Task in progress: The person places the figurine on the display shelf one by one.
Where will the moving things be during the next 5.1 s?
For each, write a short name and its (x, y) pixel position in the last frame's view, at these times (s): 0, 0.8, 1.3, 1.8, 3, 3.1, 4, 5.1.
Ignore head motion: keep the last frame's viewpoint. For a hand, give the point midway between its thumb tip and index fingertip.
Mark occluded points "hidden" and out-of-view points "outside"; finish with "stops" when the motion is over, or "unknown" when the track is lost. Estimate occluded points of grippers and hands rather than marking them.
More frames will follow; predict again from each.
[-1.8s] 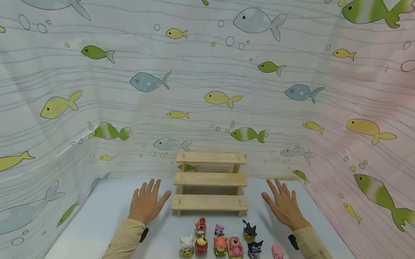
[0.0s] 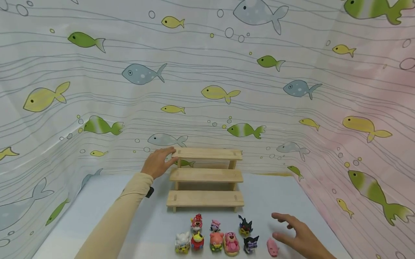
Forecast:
small pink pig figurine: (273, 248) (273, 248) (273, 247) (270, 236) (241, 200) (239, 198) (217, 171) (192, 148)
right hand: (268, 225) (266, 245) (267, 249) (265, 237) (236, 201) (234, 199) (212, 171) (188, 148)

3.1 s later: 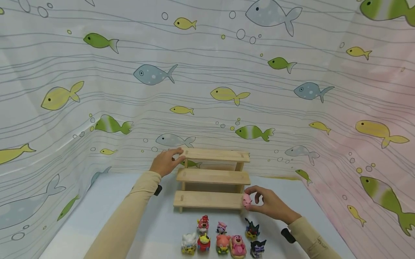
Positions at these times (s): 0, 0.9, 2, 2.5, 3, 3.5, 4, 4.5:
small pink pig figurine: (246, 201) (225, 172) (201, 149) (197, 151) stops
right hand: (242, 201) (220, 173) (196, 149) (191, 150) (191, 152) (195, 149) (205, 149) (208, 162)

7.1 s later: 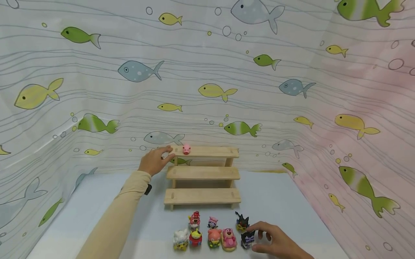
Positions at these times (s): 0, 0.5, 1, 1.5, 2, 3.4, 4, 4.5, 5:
black and purple Kuromi figurine: (247, 240) (248, 240) (248, 239) (249, 238) (248, 233) (222, 179) (214, 159) (210, 147) (206, 146)
right hand: (247, 239) (246, 240) (244, 240) (245, 238) (244, 232) (219, 179) (210, 159) (207, 147) (202, 145)

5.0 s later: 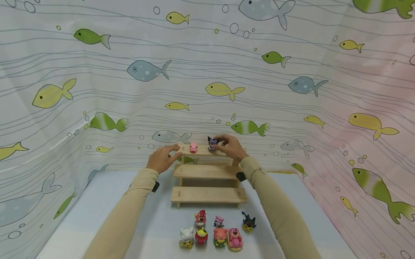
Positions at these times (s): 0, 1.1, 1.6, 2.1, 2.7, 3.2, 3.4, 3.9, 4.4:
right hand: (209, 144) (209, 144) (216, 139) (219, 145) (221, 176) (227, 201) (225, 209) (218, 228) (216, 233)

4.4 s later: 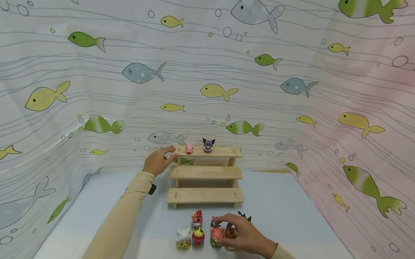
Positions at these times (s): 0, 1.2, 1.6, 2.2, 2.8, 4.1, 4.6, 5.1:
coral pink and green figurine: (217, 237) (217, 237) (217, 237) (215, 230) (221, 203) (228, 156) (225, 147) (224, 146)
right hand: (212, 232) (211, 237) (210, 237) (209, 231) (216, 204) (222, 156) (220, 145) (219, 144)

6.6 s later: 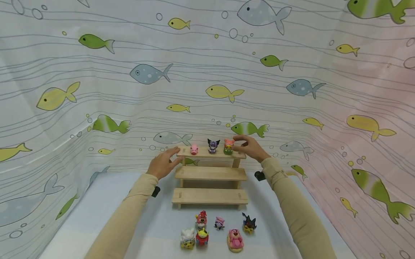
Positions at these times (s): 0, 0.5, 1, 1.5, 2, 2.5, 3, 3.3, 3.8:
left hand: (177, 154) (174, 162) (178, 173) stops
right hand: (230, 143) (241, 145) (245, 162) (244, 197) (245, 213) (243, 222) (244, 223) stops

